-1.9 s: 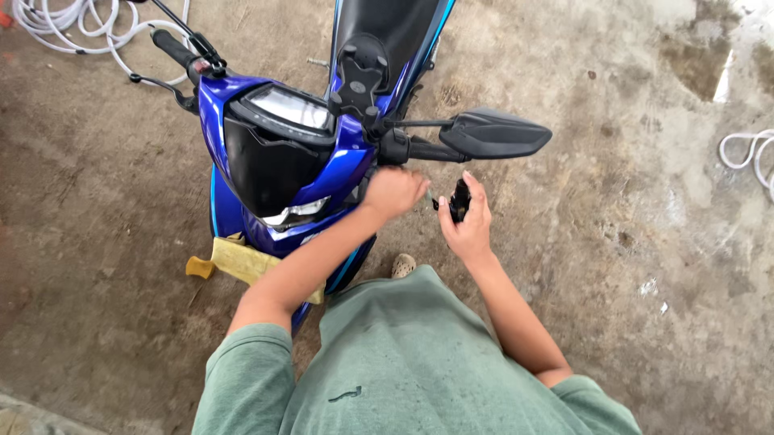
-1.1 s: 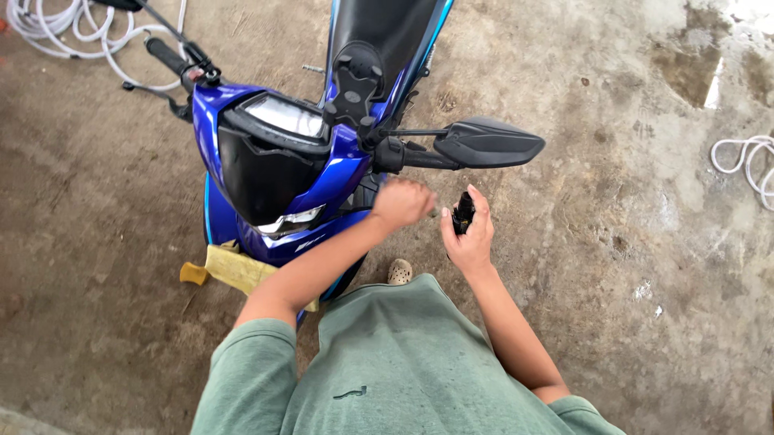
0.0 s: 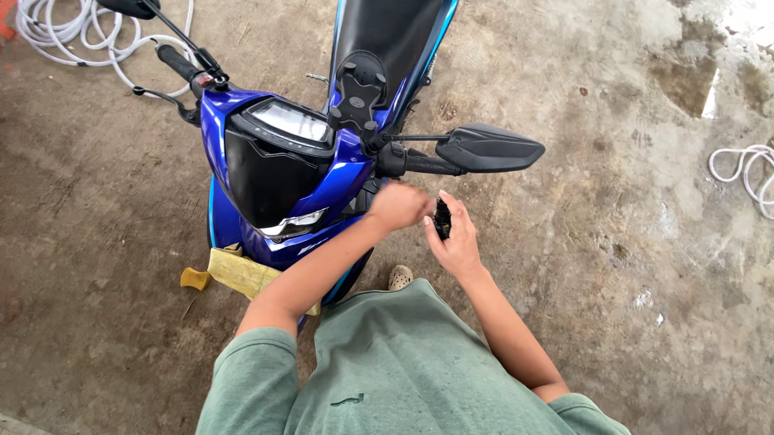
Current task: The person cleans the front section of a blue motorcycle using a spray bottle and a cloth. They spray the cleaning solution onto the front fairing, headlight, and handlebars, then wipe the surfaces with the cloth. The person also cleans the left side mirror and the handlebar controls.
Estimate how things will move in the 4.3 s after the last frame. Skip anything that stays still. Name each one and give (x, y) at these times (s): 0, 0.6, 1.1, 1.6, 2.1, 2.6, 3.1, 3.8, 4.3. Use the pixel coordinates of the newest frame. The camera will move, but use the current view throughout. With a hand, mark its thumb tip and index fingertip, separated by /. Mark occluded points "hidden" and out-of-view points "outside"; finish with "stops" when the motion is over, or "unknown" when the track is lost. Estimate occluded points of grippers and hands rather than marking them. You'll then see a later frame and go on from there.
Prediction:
small black spray bottle: (443, 219) (449, 213) (450, 214) (447, 213) (453, 213) (448, 215) (451, 215) (457, 225) (469, 207)
small grey-green cloth: hidden hidden (428, 206) (411, 198) (397, 229) (409, 213) (405, 207) (419, 186) (423, 192)
left hand: (429, 205)/(416, 207) (438, 207)/(421, 205) (429, 195)/(413, 197) (409, 197)/(401, 185) (379, 230)/(390, 214) (390, 200)/(410, 203) (383, 187)/(413, 193) (402, 185)/(419, 180) (409, 201)/(425, 185)
right hand: (428, 220)/(443, 193) (433, 214)/(450, 187) (435, 215)/(454, 187) (431, 214)/(448, 185) (436, 213)/(454, 185) (438, 216)/(447, 191) (439, 218)/(449, 192) (443, 227)/(454, 200) (457, 213)/(458, 183)

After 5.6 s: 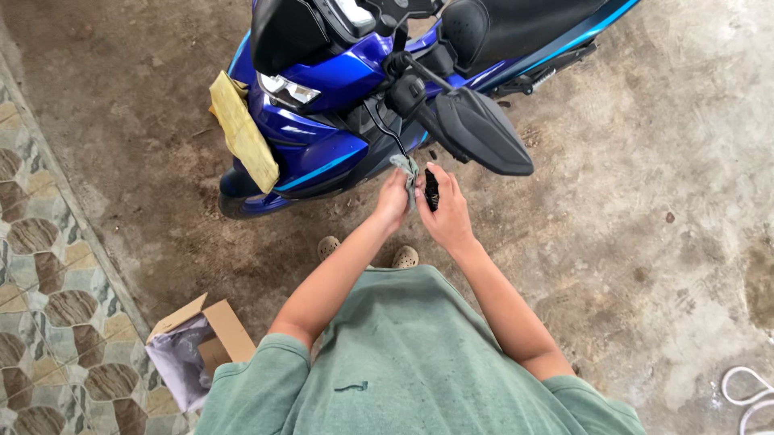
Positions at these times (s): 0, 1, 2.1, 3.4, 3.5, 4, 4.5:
small black spray bottle: (432, 191) (431, 190) (430, 188) (434, 186) (433, 183) (433, 191) (448, 193)
small grey-green cloth: (406, 173) (388, 149) (370, 121) (405, 161) (411, 175) (367, 193) (419, 167)
left hand: (403, 171)/(415, 170) (384, 147)/(402, 152) (361, 115)/(376, 122) (398, 156)/(406, 158) (413, 173)/(415, 169) (361, 188)/(368, 185) (397, 159)/(420, 155)

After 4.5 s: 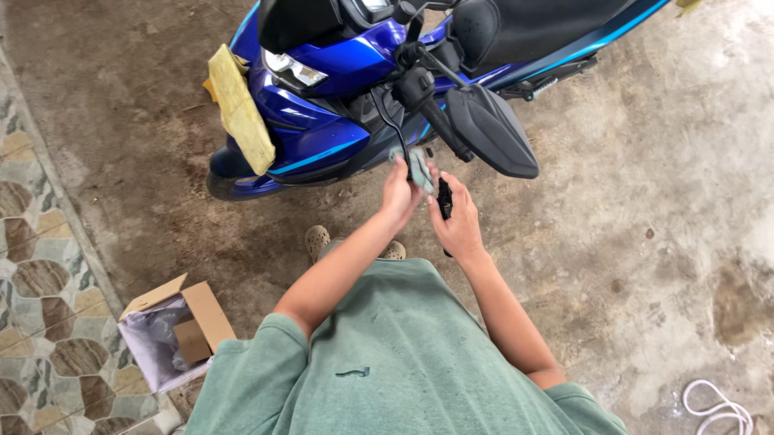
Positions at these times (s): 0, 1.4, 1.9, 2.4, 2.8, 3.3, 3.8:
small black spray bottle: (445, 199) (444, 188) (442, 192) (436, 195) (434, 193) (432, 187) (415, 188)
small grey-green cloth: (416, 168) (406, 178) (410, 170) (411, 167) (412, 190) (386, 150) (369, 143)
left hand: (395, 158)/(419, 157) (403, 185)/(408, 166) (404, 180)/(409, 161) (403, 179)/(407, 158) (409, 198)/(412, 176) (372, 157)/(387, 128) (366, 152)/(371, 126)
right hand: (431, 199)/(445, 173) (429, 190)/(445, 160) (428, 194)/(443, 165) (422, 197)/(435, 166) (420, 196)/(434, 164) (417, 189)/(435, 159) (401, 187)/(422, 158)

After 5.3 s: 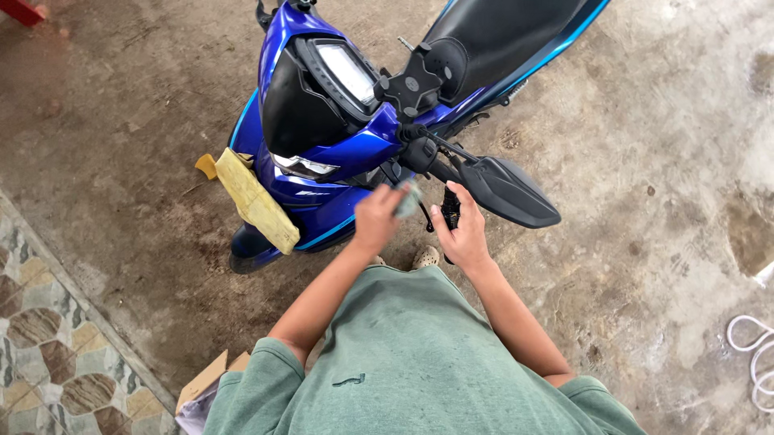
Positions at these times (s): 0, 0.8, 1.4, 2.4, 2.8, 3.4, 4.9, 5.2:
small black spray bottle: (451, 209) (449, 206) (455, 201) (451, 203) (454, 203) (460, 195) (418, 206) (410, 209)
small grey-green cloth: (408, 199) (382, 190) (397, 211) (423, 164) (419, 165) (433, 162) (401, 192) (399, 184)
left hand: (409, 210)/(406, 188) (378, 188)/(388, 185) (409, 209)/(404, 193) (423, 177)/(441, 162) (416, 176)/(427, 159) (425, 182)/(434, 153) (410, 217)/(410, 187) (421, 225)/(407, 189)
right hand: (436, 210)/(451, 184) (435, 206)/(451, 183) (443, 196)/(461, 176) (439, 200)/(457, 178) (440, 200)/(459, 177) (446, 193)/(464, 173) (414, 202)/(437, 170) (430, 190)/(427, 167)

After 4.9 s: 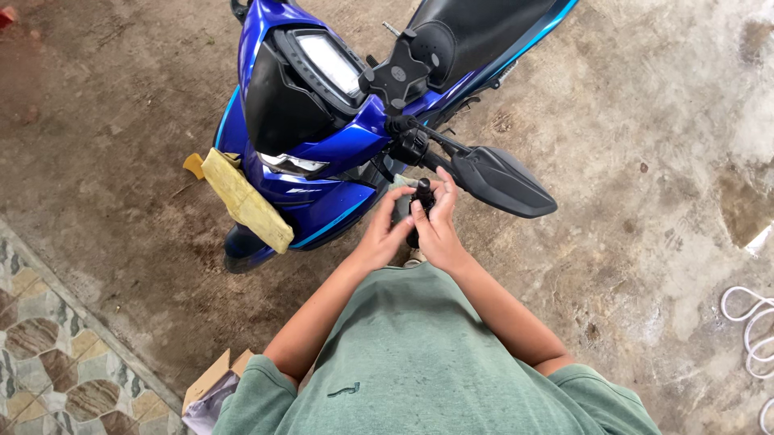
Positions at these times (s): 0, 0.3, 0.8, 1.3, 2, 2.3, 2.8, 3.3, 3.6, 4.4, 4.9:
small black spray bottle: (421, 208) (413, 211) (398, 205) (387, 203) (382, 202) stops
small grey-green cloth: (403, 193) (401, 186) (431, 200) (413, 158) (425, 161) (415, 161) (450, 136) (425, 144) (414, 166) (426, 143) (406, 155)
left hand: (412, 219)/(412, 189) (425, 226)/(409, 190) (410, 210)/(396, 184) (399, 210)/(391, 191) (395, 207)/(386, 189) (394, 207)/(385, 191) (398, 205)/(382, 184) (402, 204)/(380, 168) (398, 200)/(378, 165) (396, 203)/(380, 167) (393, 204)/(382, 171)
right hand: (417, 204)/(439, 170) (432, 191)/(429, 167) (441, 200)/(443, 198) (415, 177)/(401, 155) (427, 187)/(413, 169) (418, 190)/(405, 173) (449, 161)/(452, 131) (425, 156)/(417, 122) (431, 181)/(411, 150) (432, 146)/(421, 120) (417, 164)/(407, 134)

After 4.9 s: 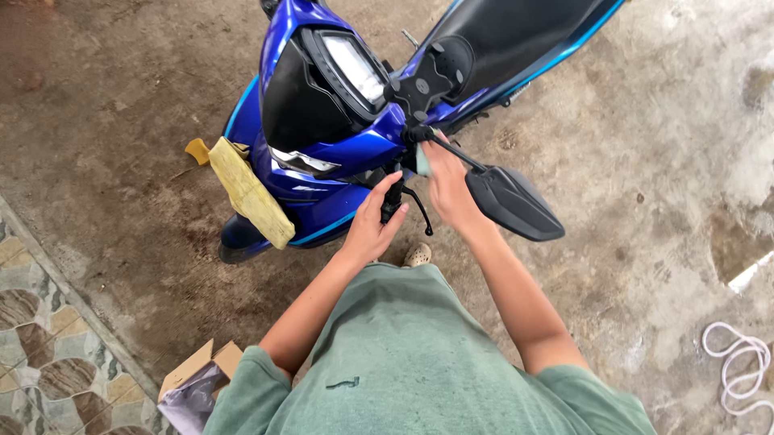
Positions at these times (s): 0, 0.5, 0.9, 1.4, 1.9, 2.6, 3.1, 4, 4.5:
small black spray bottle: (392, 201) (390, 198) (388, 198) (385, 197) (387, 196) (423, 203) (432, 209) (453, 181) (466, 165)
small grey-green cloth: (422, 160) (431, 168) (415, 162) (453, 158) (413, 150) (427, 169) (414, 145) (450, 141) (442, 140)
left hand: (406, 207)/(397, 173) (404, 204)/(395, 170) (404, 203)/(393, 170) (401, 200)/(390, 167) (402, 200)/(392, 167) (432, 197)/(415, 176) (438, 201)/(423, 183) (457, 173)/(432, 167) (461, 154)/(446, 150)
right hand: (432, 170)/(425, 138) (440, 184)/(432, 152) (426, 174)/(415, 150) (452, 174)/(446, 148) (420, 168)/(414, 143) (444, 184)/(433, 158) (424, 164)/(418, 129) (457, 141)/(438, 139) (449, 137)/(428, 137)

